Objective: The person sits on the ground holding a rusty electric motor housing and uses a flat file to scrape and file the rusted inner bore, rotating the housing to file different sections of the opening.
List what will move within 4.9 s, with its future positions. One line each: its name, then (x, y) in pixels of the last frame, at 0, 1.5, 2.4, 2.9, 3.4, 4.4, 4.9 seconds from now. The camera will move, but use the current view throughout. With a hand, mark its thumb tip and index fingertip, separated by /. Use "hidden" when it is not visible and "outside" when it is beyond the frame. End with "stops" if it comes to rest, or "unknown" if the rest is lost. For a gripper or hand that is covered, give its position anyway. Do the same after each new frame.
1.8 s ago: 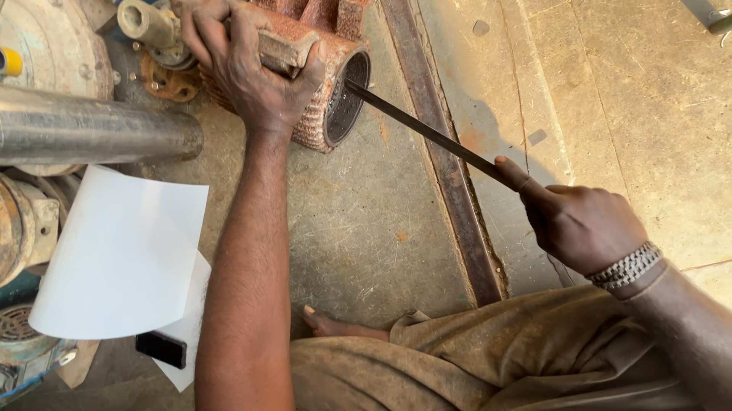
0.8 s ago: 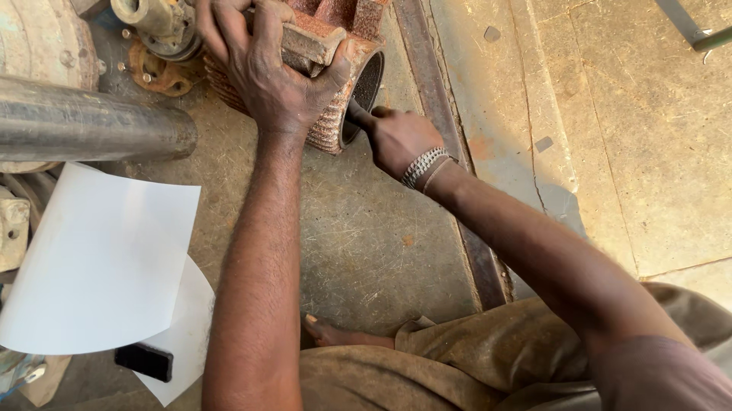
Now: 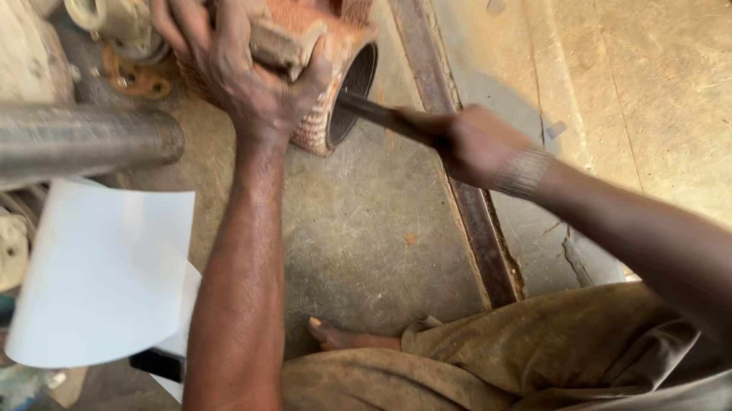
rusty red motor housing: (292, 55) (293, 49) (260, 82) (256, 96) stops
long thin flat metal file: (381, 116) (342, 108) (388, 136) (389, 143) (341, 131) (334, 133) (321, 135)
left hand: (325, 49)/outside (334, 47)/outside (286, 145)/(238, 130) (300, 153)/(243, 126) (295, 162)/(240, 133) (288, 162)/(236, 129) (262, 168)/(215, 144)
right hand: (427, 135)/(387, 107) (390, 121)/(348, 96) (467, 178)/(434, 146) (459, 194)/(427, 149) (385, 150)/(350, 127) (390, 170)/(354, 137) (389, 174)/(346, 137)

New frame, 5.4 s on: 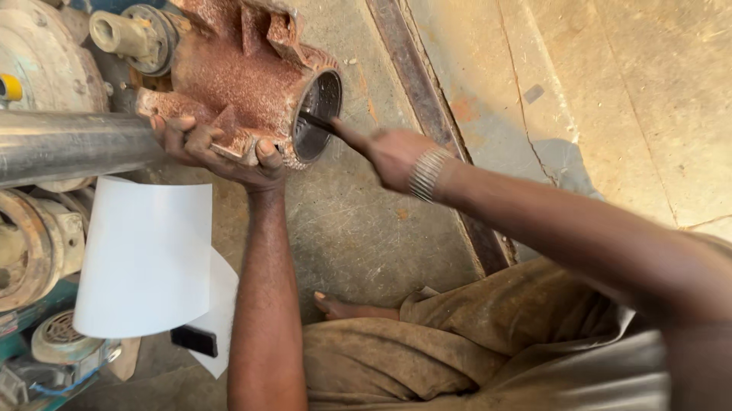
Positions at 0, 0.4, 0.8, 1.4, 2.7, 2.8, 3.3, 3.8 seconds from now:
rusty red motor housing: (252, 82) (248, 79) (241, 75) (248, 78) (242, 119) (242, 113) (251, 107) (256, 114)
long thin flat metal file: (318, 122) (313, 114) (382, 145) (368, 138) (343, 141) (341, 145) (350, 143) (376, 162)
left hand: (260, 144)/(218, 127) (271, 146)/(229, 128) (272, 136)/(230, 119) (270, 143)/(227, 126) (250, 139)/(179, 100) (275, 124)/(201, 76) (289, 114)/(225, 71) (290, 123)/(221, 77)
right hand: (387, 164)/(337, 119) (368, 146)/(315, 107) (473, 184)/(435, 162) (453, 194)/(415, 155) (419, 184)/(378, 147) (422, 184)/(380, 147) (434, 185)/(392, 149) (452, 205)/(410, 172)

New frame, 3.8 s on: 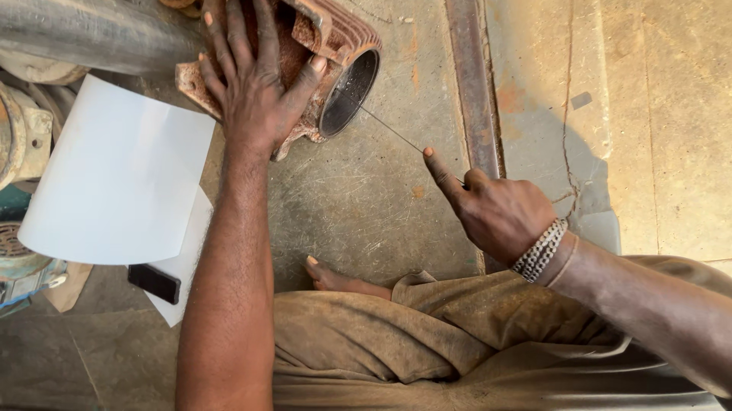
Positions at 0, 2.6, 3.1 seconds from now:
long thin flat metal file: (403, 138) (411, 138) (395, 120)
left hand: (326, 74)/(262, 4) (344, 38)/outside (333, 54)/outside
right hand: (468, 199)/(435, 156) (480, 202)/(437, 157) (456, 176)/(422, 124)

